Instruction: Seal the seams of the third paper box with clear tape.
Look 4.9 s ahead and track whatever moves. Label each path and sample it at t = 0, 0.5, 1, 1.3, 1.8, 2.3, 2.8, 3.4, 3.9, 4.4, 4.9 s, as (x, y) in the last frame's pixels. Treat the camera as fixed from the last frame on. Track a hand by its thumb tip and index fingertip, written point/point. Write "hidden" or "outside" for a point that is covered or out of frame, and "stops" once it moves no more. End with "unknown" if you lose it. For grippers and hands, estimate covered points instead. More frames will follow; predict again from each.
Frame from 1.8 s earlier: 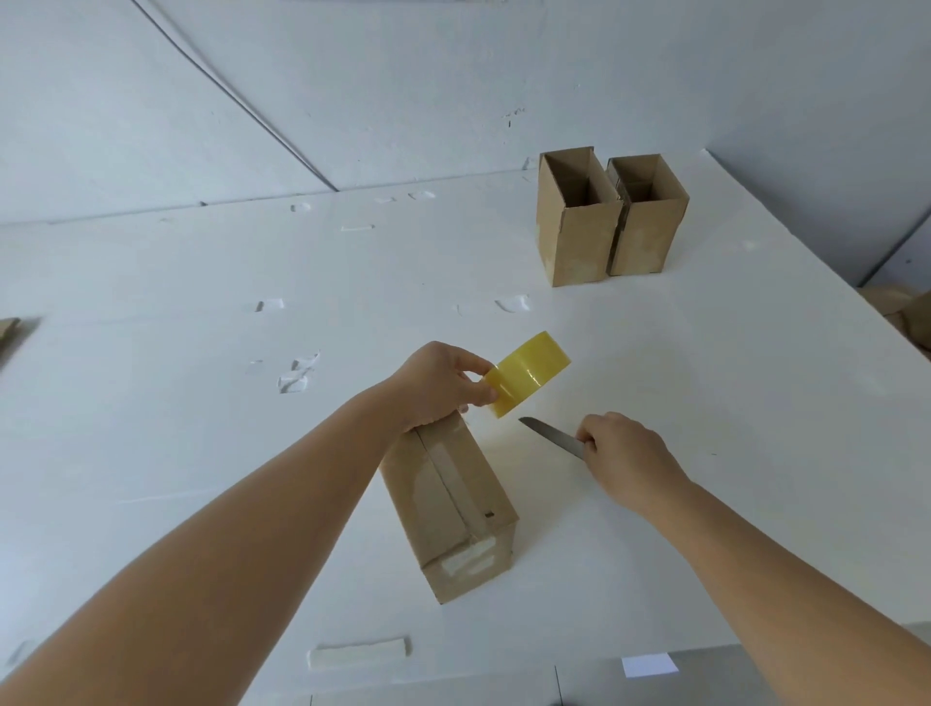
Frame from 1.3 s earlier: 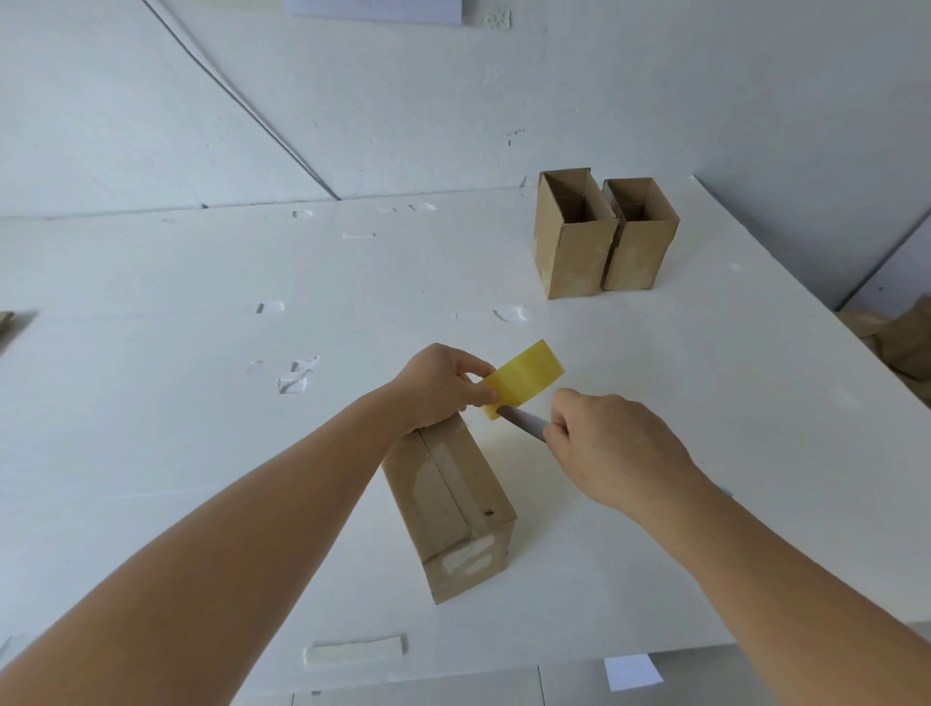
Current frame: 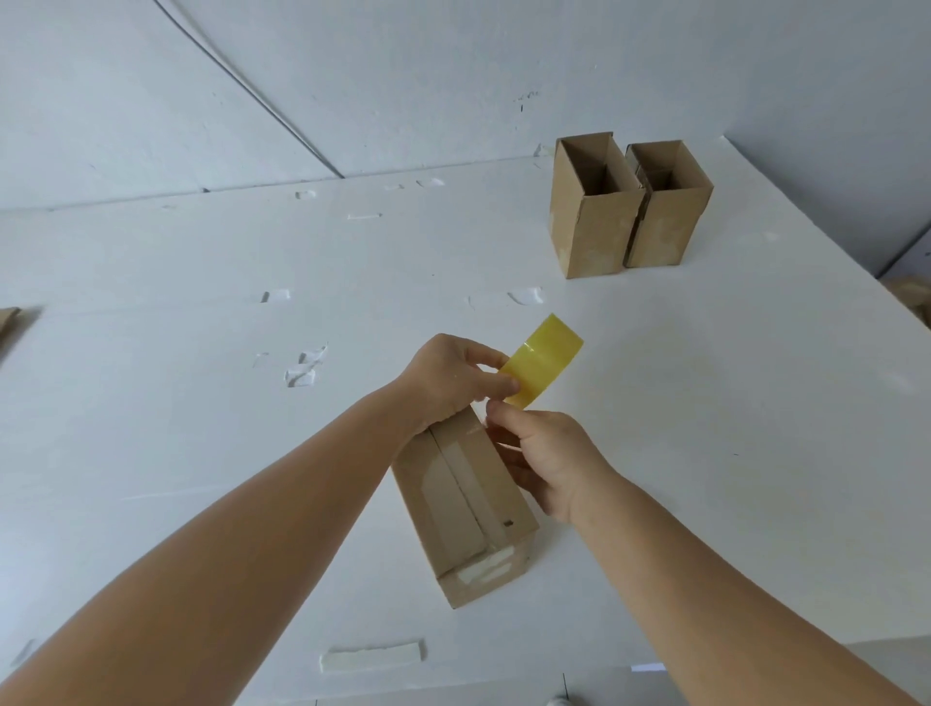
small brown cardboard box: (468, 509) (465, 503) (459, 507) (456, 504) (437, 476) stops
yellowish roll of clear tape: (541, 360) (494, 294) (429, 331) (385, 314) (398, 288) (465, 296) (480, 373) (489, 386) (562, 423) (554, 452) (544, 468)
knife with blue handle: (563, 471) (584, 489) stops
left hand: (520, 381)/(521, 370) (485, 329)/(485, 315) (423, 372)/(426, 352) (391, 366)/(389, 341) (404, 336)/(405, 313) (419, 341)/(438, 319) (427, 423)/(422, 432) (410, 428)/(417, 449) (341, 451)/(340, 470) (340, 470)/(343, 485) (360, 481)/(366, 493)
right hand: (480, 406)/(480, 427) (478, 413)/(479, 437) (471, 417)/(475, 455) (503, 393)/(483, 376) (448, 375)/(445, 373) (499, 254)/(482, 256) (529, 320)/(510, 293) (526, 316)/(519, 316) (516, 412)/(529, 368) (508, 430)/(529, 402) (511, 448)/(529, 426)

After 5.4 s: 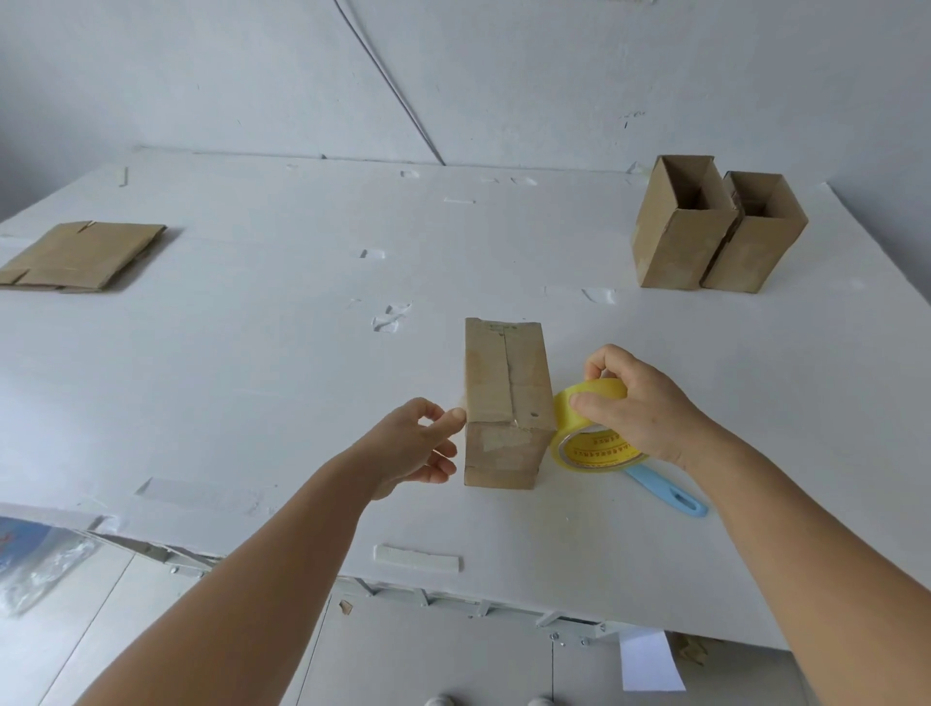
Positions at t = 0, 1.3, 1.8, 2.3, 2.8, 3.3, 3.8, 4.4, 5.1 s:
small brown cardboard box: (508, 403) (502, 398) (490, 404) (491, 397) (491, 408) (492, 423) stops
yellowish roll of clear tape: (599, 425) (590, 424) (581, 411) (590, 407) (605, 417) (611, 399) (621, 372) (622, 366) (626, 360)
knife with blue handle: (637, 473) (637, 473) (637, 473) (637, 473) (637, 473) (637, 473) (623, 460) (661, 449) (608, 436)
left hand: (464, 412)/(450, 429) (479, 416)/(482, 353) (556, 420)/(565, 362) (552, 426)/(553, 382) (581, 391)/(580, 374) (582, 404)/(595, 401) (580, 385)/(596, 380) (584, 379)/(599, 373) (587, 380)/(599, 374)
right hand: (577, 401)/(587, 390) (565, 398)/(578, 388) (558, 383)/(569, 378) (583, 378)/(585, 387) (578, 408)/(595, 402) (598, 376)/(608, 361) (616, 466)/(612, 451) (653, 444)/(683, 470) (627, 433)/(618, 438)

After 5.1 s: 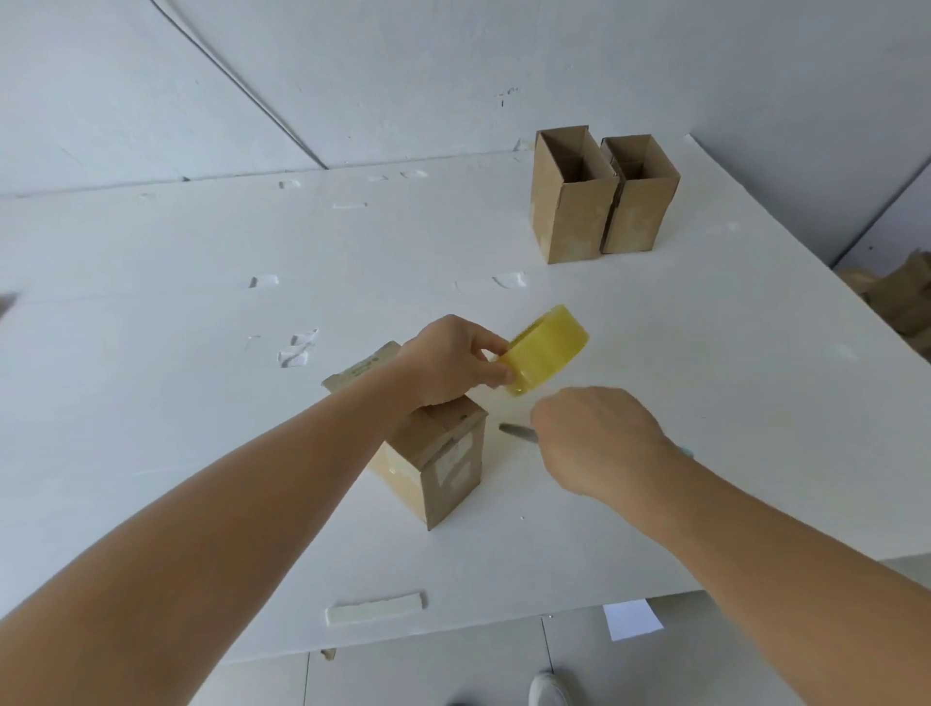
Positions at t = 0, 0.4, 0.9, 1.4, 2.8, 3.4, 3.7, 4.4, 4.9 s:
small brown cardboard box: (425, 444) (425, 444) (425, 444) (425, 444) (425, 444) (425, 444) (425, 444) (404, 434) (393, 432)
yellowish roll of clear tape: (543, 349) (533, 340) (528, 333) (427, 285) (441, 307) (499, 295) (522, 313) (583, 399) (583, 412)
knife with blue handle: (538, 437) (540, 443) (564, 463) stops
left hand: (510, 378)/(520, 369) (508, 367)/(510, 355) (509, 356)/(510, 343) (428, 333)/(431, 317) (433, 354)/(434, 333) (469, 329)/(484, 315) (497, 335)/(506, 330) (454, 431)/(468, 410) (392, 450)/(342, 400)
right hand: (558, 424)/(550, 432) (540, 437)/(550, 446) (467, 394)/(469, 416) (464, 394)/(465, 414) (464, 386)/(441, 369) (489, 299)/(490, 307) (515, 310)/(511, 320) (575, 411)/(580, 419) (410, 413)/(416, 372)

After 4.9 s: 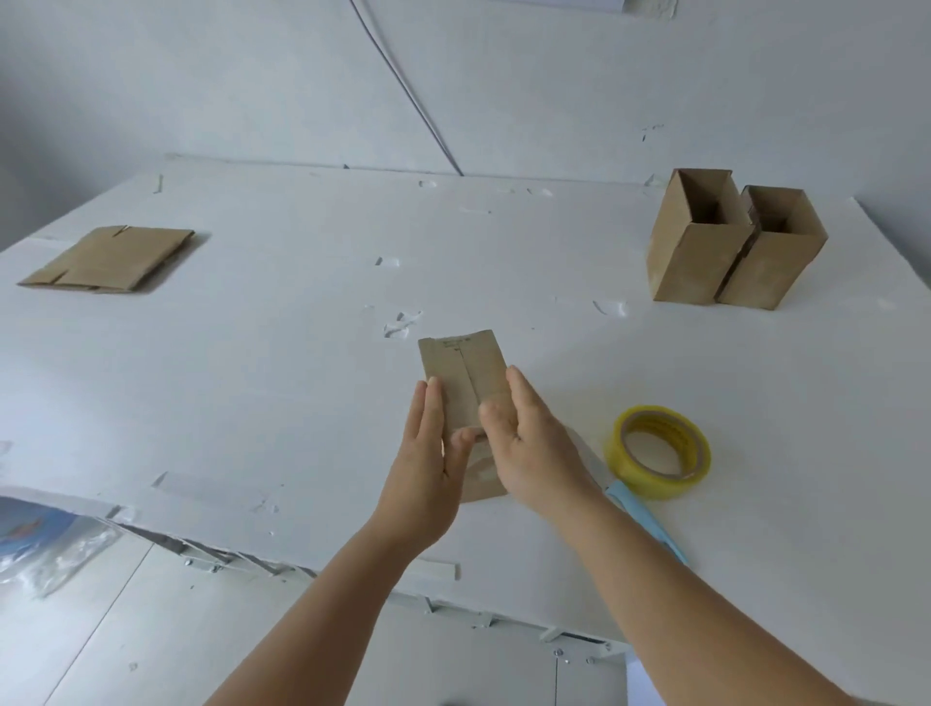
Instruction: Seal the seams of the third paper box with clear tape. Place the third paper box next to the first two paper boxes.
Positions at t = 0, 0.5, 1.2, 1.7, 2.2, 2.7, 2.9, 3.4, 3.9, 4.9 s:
small brown cardboard box: (468, 412) (476, 412) (490, 344) (560, 274) (612, 256) (631, 252) stops
left hand: (466, 424)/(434, 370) (432, 387)/(419, 366) (460, 302)/(448, 288) (539, 310)/(528, 279) (571, 272)/(578, 250) (594, 269)/(609, 247) (587, 272)/(601, 253) (596, 268)/(599, 264) (578, 301)/(577, 283) (124, 387)/(121, 342)
right hand: (490, 397)/(503, 364) (519, 373)/(492, 377) (516, 280)/(526, 307) (563, 311)/(580, 278) (614, 285)/(633, 251) (648, 287)/(658, 257) (640, 287)/(649, 258) (630, 301)/(651, 273) (608, 311)/(621, 286) (170, 387)/(202, 345)

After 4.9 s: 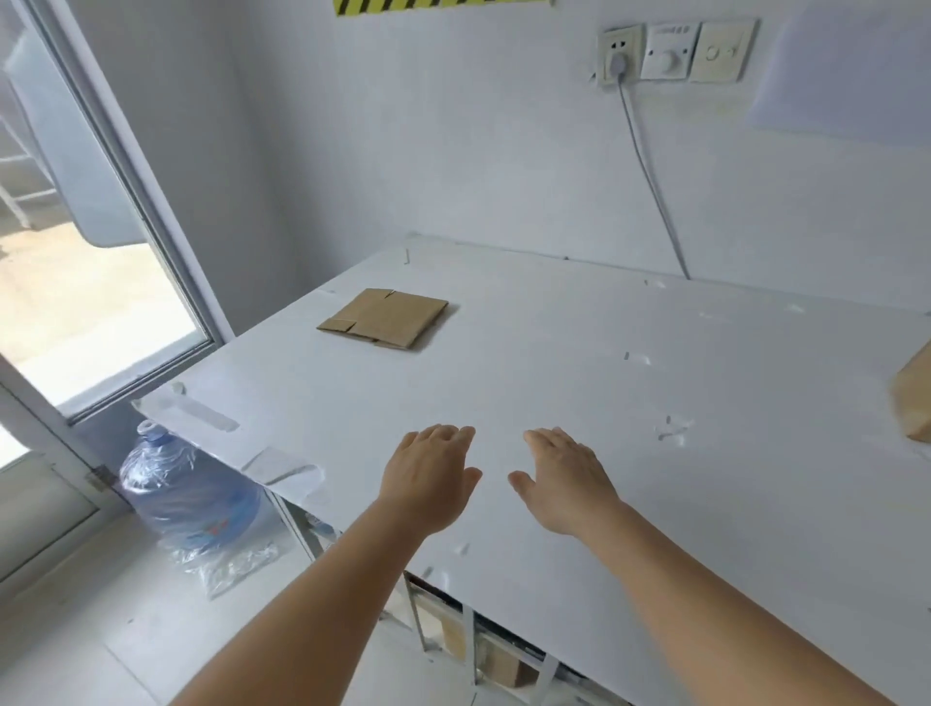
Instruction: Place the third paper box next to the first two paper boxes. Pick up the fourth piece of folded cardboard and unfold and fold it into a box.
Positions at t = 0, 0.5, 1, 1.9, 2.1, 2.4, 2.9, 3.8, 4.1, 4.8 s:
folded brown cardboard box: (384, 317) (384, 317) (384, 317) (401, 334) (410, 332) (449, 340) (582, 420) outside outside outside
left hand: (481, 455)/(473, 410) (370, 375)/(365, 345) (341, 337)/(337, 318) (345, 331)/(348, 314) (349, 331)/(357, 312) (384, 341)/(392, 318) (501, 428)/(512, 394) (861, 540)/(860, 490) outside outside
right hand: (511, 462)/(527, 423) (406, 384)/(421, 356) (391, 343)/(407, 327) (391, 339)/(420, 327) (398, 344)/(428, 329) (434, 359)/(468, 341) (580, 467)/(637, 448) outside outside outside

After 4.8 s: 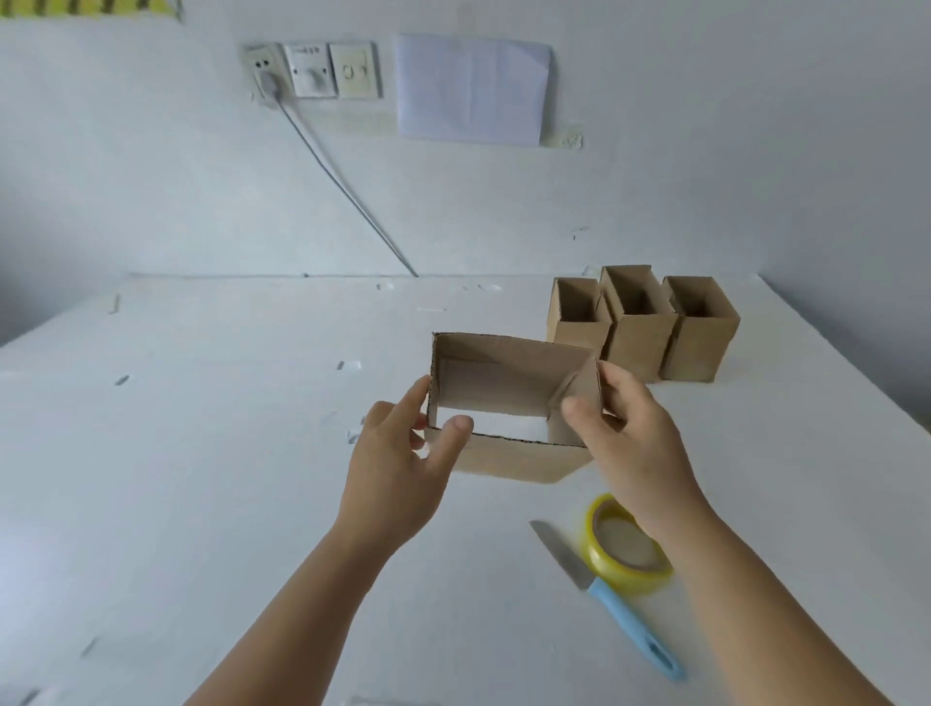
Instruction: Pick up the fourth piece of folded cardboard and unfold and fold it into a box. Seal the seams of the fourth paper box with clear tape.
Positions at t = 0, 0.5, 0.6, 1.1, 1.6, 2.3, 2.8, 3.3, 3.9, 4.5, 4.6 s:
yellowish roll of clear tape: (628, 543) (628, 543) (628, 543) (628, 543) (628, 543) (628, 543) (628, 543) (628, 543) (632, 537) (614, 471) (604, 430)
folded brown cardboard box: (512, 409) (450, 493) (443, 494) (432, 489) (420, 497) (430, 489) (437, 498) (444, 497) stops
left hand: (460, 419)/(445, 386) (408, 497)/(381, 435) (399, 501)/(370, 438) (390, 521)/(375, 449) (375, 501)/(388, 481) (392, 480)/(373, 395) (428, 491)/(422, 430) (455, 487)/(458, 430) (471, 487)/(469, 429) stops
right hand: (564, 397)/(574, 360) (486, 490)/(500, 416) (483, 496)/(489, 434) (471, 495)/(477, 486) (473, 490)/(482, 475) (471, 465)/(495, 382) (476, 474)/(477, 428) (468, 483)/(483, 431) (583, 499)/(607, 508) (614, 455)/(611, 466) (613, 422)/(607, 425)

